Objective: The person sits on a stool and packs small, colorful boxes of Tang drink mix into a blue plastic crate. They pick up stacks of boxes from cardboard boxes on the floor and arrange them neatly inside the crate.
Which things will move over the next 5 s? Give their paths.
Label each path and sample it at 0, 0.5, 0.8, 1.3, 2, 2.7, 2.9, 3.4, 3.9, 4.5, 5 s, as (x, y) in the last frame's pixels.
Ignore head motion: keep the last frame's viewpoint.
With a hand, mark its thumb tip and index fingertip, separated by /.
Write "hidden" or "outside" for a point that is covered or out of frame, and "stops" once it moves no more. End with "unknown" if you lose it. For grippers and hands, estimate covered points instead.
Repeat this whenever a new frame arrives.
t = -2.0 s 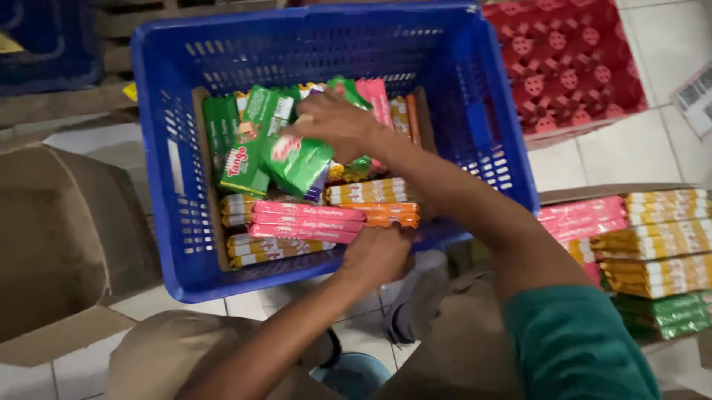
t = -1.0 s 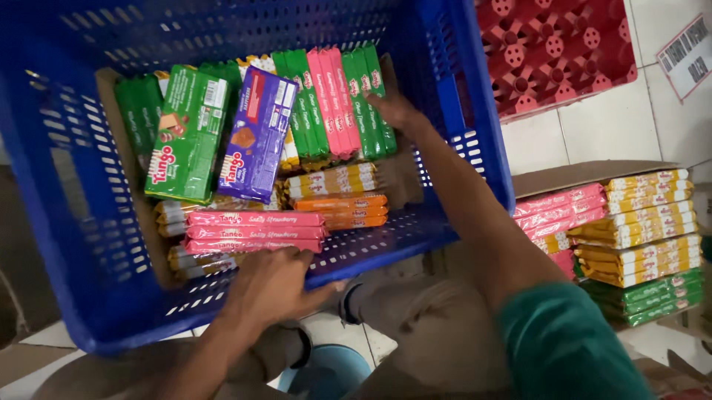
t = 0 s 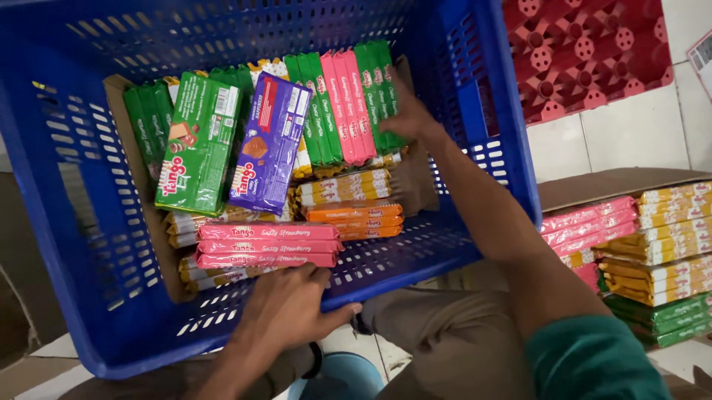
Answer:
green Tango wafer pack bundle: (379, 97) (358, 115) stops
pink Tango wafer pack bundle: (268, 244) (268, 244) (250, 246) (346, 200) (342, 184) (347, 193) stops
purple Tango wafer pack bundle: (270, 142) (270, 142) (270, 142) (270, 142) (270, 142) (270, 142) (270, 142) (270, 142) (270, 142) (273, 151) (284, 118)
left hand: (357, 306)/(322, 282) (356, 309)/(322, 286) (346, 312)/(316, 294) (306, 325)/(268, 311) (312, 318)/(280, 301) (316, 320)/(281, 299) (315, 319)/(281, 298) (312, 319)/(281, 300) (313, 320)/(281, 297) (316, 311)/(281, 297) (319, 313)/(278, 304)
right hand: (379, 131)/(388, 66) (340, 134)/(340, 99) (253, 258)/(208, 222) (354, 231)/(309, 181) (354, 205)/(315, 170) (353, 245)/(315, 213) (337, 222)/(317, 180) (330, 226)/(319, 183) (323, 180)/(316, 170) (301, 194)/(225, 201) (277, 168)/(248, 90)

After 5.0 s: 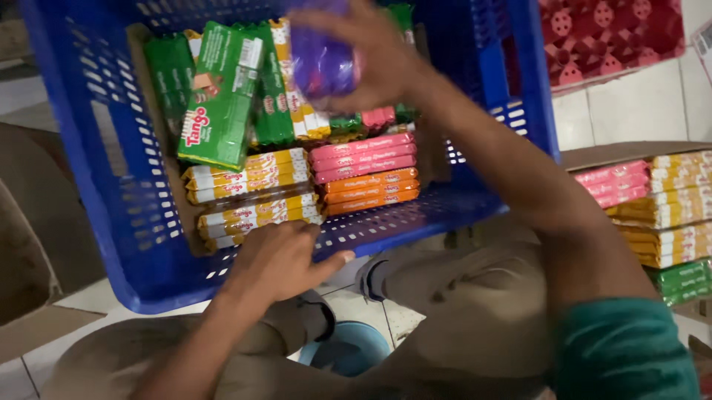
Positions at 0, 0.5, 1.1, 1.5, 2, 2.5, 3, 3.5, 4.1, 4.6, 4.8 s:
purple Tango wafer pack bundle: (324, 53) (460, 93) (443, 118) (433, 126) (429, 134) (429, 127) (442, 120) stops
green Tango wafer bundle with yellow ends: (221, 96) (221, 96) (221, 96) (221, 96) (221, 96) (221, 96) (230, 81) (235, 81) (355, 105) (418, 148) (455, 128)
left hand: (349, 255)/(306, 250) (368, 259)/(348, 245) (370, 258)/(354, 236) (369, 260)/(352, 237) (371, 260)/(354, 239) (375, 264)/(356, 237) (259, 147)/(220, 113) (257, 129)/(204, 72) (348, 143)/(356, 90) (396, 101)/(418, 116) (449, 226)/(418, 203)
right hand: (315, 104)/(294, 18) (447, 111)/(473, 39) (444, 127)/(471, 89) (430, 137)/(453, 106) (442, 126)/(439, 117) (426, 153)/(427, 93) (385, 254)/(372, 218) (383, 251)/(371, 207) (448, 124)/(446, 50) (466, 203)/(463, 115) (482, 175)/(485, 107)

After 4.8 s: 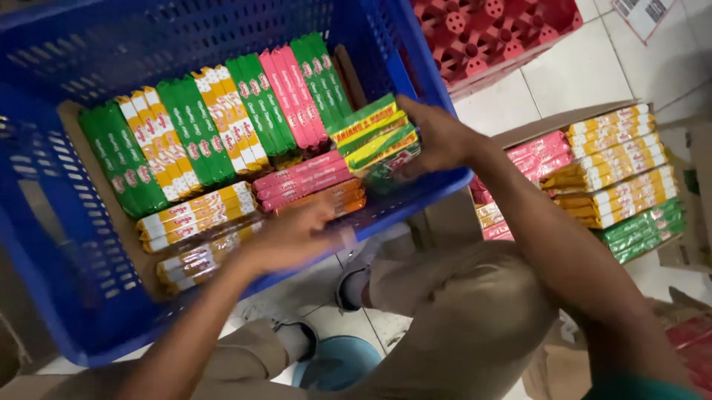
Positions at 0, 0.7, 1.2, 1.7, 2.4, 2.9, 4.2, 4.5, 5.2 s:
green Tango wafer bundle with yellow ends: (376, 139) (343, 165) (350, 165) (383, 163) (391, 161) (393, 163) (393, 170) (387, 169) (384, 165)
left hand: (358, 234)/(344, 216) (327, 248)/(326, 229) (323, 247)/(326, 229) (326, 253)/(328, 234) (328, 255)/(330, 233) (329, 254)/(332, 233) (338, 256)/(334, 233) (325, 252)/(332, 233) (313, 248)/(327, 231)
right hand: (395, 179)/(383, 118) (357, 188)/(341, 137) (354, 182)/(340, 139) (407, 164)/(380, 138) (423, 161)/(398, 132) (428, 159)/(402, 135) (418, 185)/(398, 145) (410, 192)/(383, 153) (405, 173)/(385, 147)

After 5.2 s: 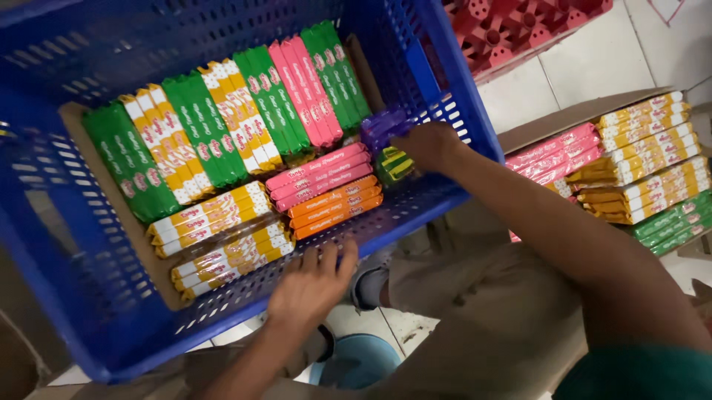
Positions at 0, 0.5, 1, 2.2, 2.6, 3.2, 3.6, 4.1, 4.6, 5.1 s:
pink Tango wafer pack bundle: (555, 153) (555, 153) (555, 153) (544, 170) (571, 183) (463, 164) (336, 72) (360, 60) (371, 66) (369, 66)
left hand: (330, 257)/(345, 239) (333, 255)/(345, 243) (353, 271)/(343, 244) (449, 231)/(455, 185) (450, 235)/(456, 187) (445, 137)/(451, 171) (340, 59)/(317, 69) (371, 41)/(318, 53) (395, 52)/(329, 19) (381, 30)/(361, 28)
right hand: (419, 170)/(398, 143) (434, 178)/(426, 164) (659, 216)/(631, 203) (552, 186)/(537, 149) (577, 206)/(578, 156) (501, 165)/(505, 109) (436, 146)/(450, 96) (431, 180)/(437, 125) (437, 180)/(439, 125) (437, 181)/(437, 128)

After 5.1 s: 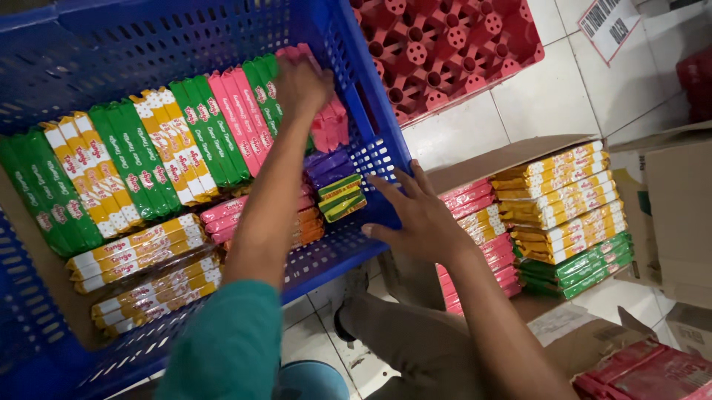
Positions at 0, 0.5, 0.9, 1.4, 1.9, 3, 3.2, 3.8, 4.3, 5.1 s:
left hand: (327, 68)/(308, 64) (332, 163)/(320, 149) (328, 157)/(335, 136) (324, 165)/(332, 116) (338, 153)/(328, 102) (332, 128)/(332, 118) (378, 168)/(383, 138) (433, 286)/(443, 244) (429, 285)/(438, 240) (430, 295)/(436, 244)
right hand: (366, 231)/(370, 177) (356, 232)/(360, 179) (360, 234)/(361, 185) (362, 237)/(362, 188) (366, 238)/(366, 190) (368, 231)/(370, 190) (409, 197)/(422, 197) (563, 261)/(582, 251) (586, 266)/(613, 264) (595, 267)/(626, 276)

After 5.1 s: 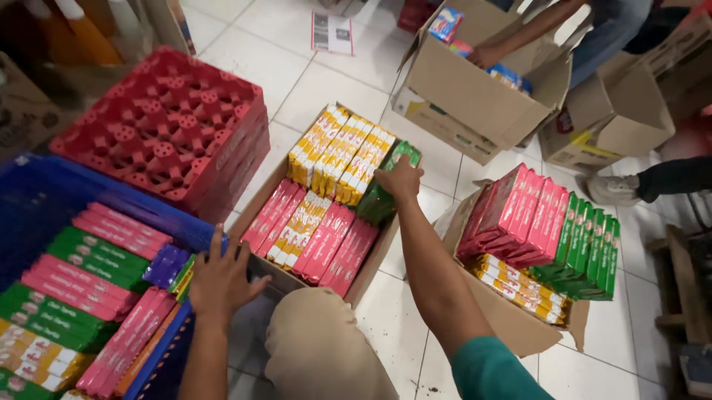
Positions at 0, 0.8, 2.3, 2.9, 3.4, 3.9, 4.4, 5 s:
green Tango wafer pack bundle: (389, 181) (375, 221) outside outside outside outside outside hidden
left hand: (270, 280)/(246, 244) (264, 286)/(243, 247) outside outside outside outside outside (256, 299)/(249, 258)
right hand: (373, 172)/(400, 161) (406, 230)/(394, 229) (95, 336)/(74, 322) (89, 384)/(67, 372) (90, 383)/(71, 370) (94, 383)/(59, 379) (93, 356)/(57, 350) (192, 229)/(178, 191)

